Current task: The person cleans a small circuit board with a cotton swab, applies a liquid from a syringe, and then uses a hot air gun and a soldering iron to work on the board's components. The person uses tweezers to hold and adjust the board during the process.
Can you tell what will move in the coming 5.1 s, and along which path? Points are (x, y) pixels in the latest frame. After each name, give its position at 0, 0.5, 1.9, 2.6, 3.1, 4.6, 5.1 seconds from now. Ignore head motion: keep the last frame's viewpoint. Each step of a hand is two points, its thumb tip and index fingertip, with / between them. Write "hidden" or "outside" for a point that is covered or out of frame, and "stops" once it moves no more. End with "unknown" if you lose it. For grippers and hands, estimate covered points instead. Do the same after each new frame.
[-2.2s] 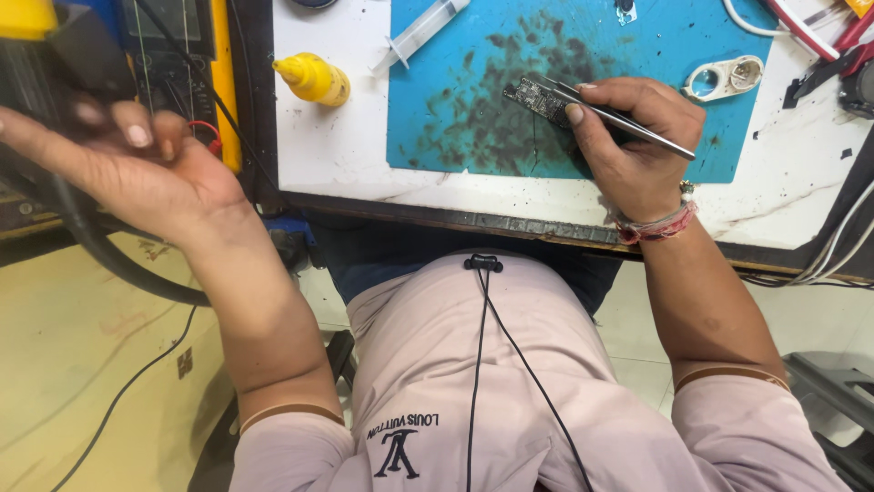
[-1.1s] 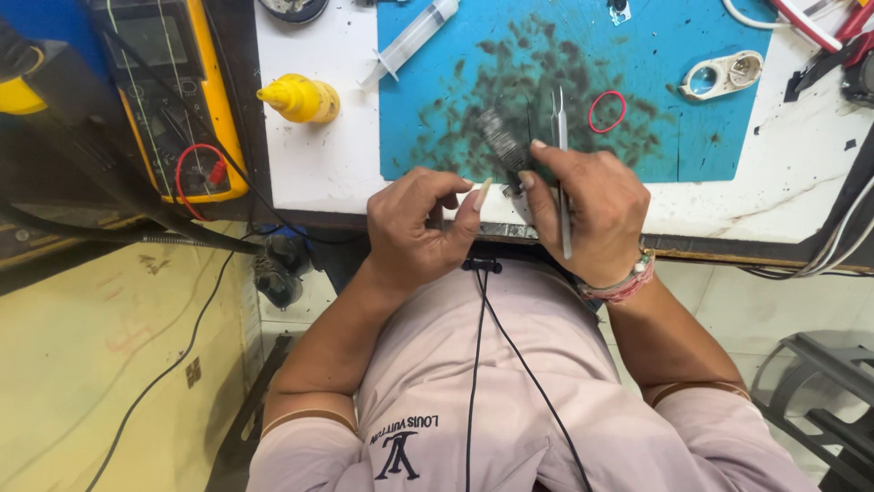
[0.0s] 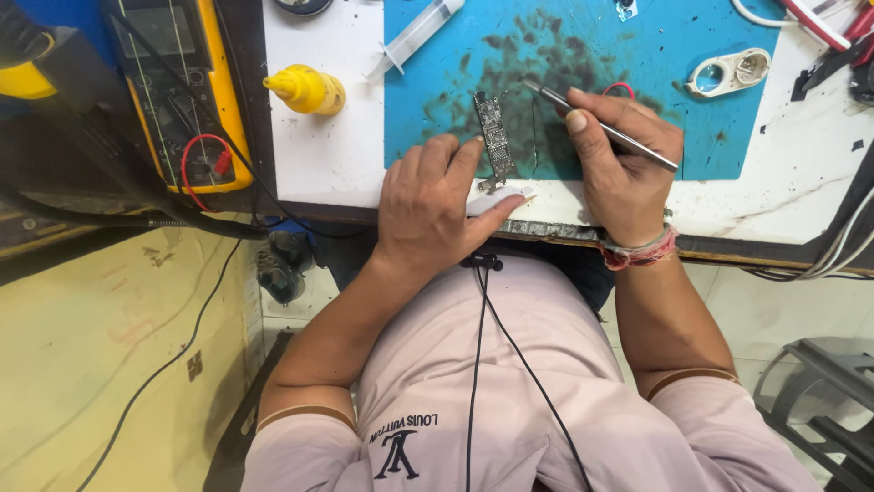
small circuit board: (493, 135) (492, 132) (502, 113) (506, 109) stops
metal tweezers: (604, 127) (589, 136) (615, 80) (630, 51) (638, 35) stops
soldering iron: hidden hidden hidden hidden hidden (690, 164) (630, 179)
left hand: (514, 196)/(477, 142) (494, 182)/(473, 144) (498, 169)/(481, 132) (378, 184)/(331, 198) (73, 19)/outside (551, 248)/(543, 211) (505, 147)/(485, 114)
right hand: (565, 118)/(568, 98) (552, 119)/(558, 97) (597, 110)/(626, 67) (634, 100)/(654, 89) (630, 103)/(647, 95) (669, 150)/(688, 117) (599, 161)/(612, 142)

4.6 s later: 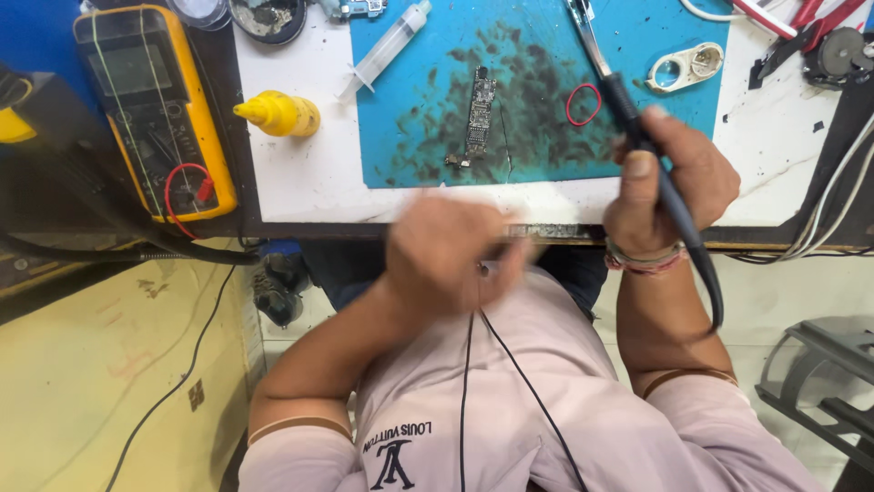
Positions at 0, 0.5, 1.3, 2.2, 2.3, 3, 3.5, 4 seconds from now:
soldering iron: (653, 161) (603, 178) (583, 189) stops
left hand: (528, 249)/(517, 214) (482, 154)/(460, 124) (482, 160)/(460, 127) stops
right hand: (632, 149)/(648, 117) (573, 162)/(583, 144) (553, 176)/(566, 159) stops

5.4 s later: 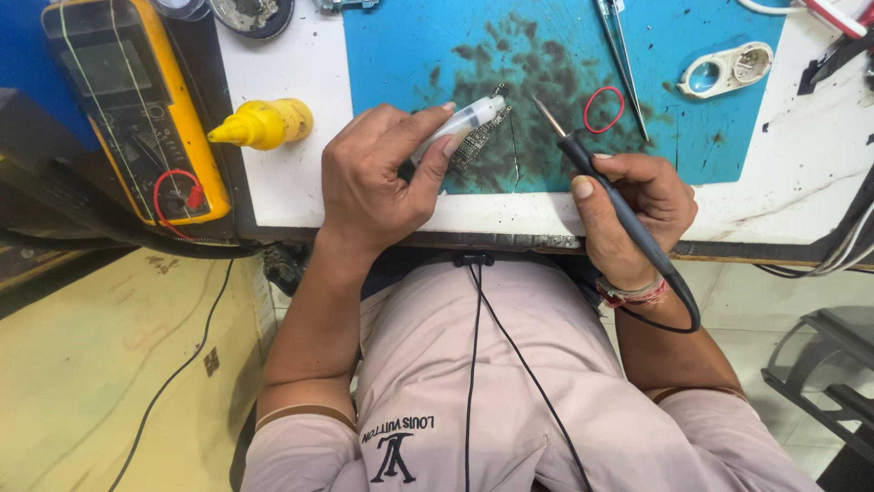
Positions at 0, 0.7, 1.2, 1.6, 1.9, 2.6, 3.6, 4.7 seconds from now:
soldering iron: (612, 195) (592, 205) (597, 200) (603, 200) (602, 199) (604, 199) (585, 200) (584, 198)
clear plastic syringe: (457, 127) (460, 135) (497, 120) hidden hidden hidden (383, 49) (383, 49)
left hand: (456, 135)/(446, 106) (461, 134)/(455, 117) (501, 131)/(470, 139) (477, 144)/(479, 140) (483, 139)/(479, 138) (483, 134)/(476, 136) (477, 150)/(454, 126) (476, 151)/(459, 134)
right hand: (585, 180)/(604, 162) (565, 184)/(579, 177) (572, 181)/(589, 168) (577, 181)/(593, 166) (577, 179)/(593, 166) (577, 179)/(593, 166) (553, 181)/(571, 170) (558, 182)/(570, 171)

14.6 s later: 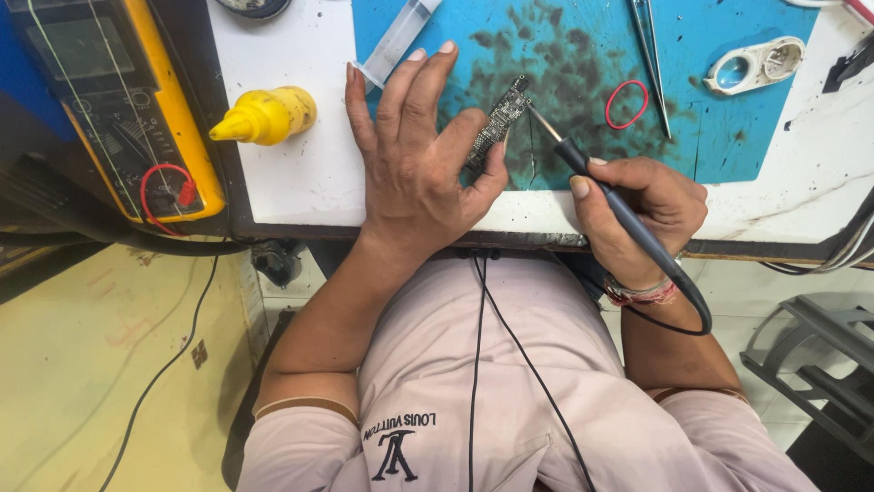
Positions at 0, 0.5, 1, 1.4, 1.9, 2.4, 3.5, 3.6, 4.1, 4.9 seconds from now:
soldering iron: (609, 195) (607, 199) (608, 198) (607, 198) (606, 198) (609, 197) (628, 196) (630, 200) (614, 208) (615, 205)

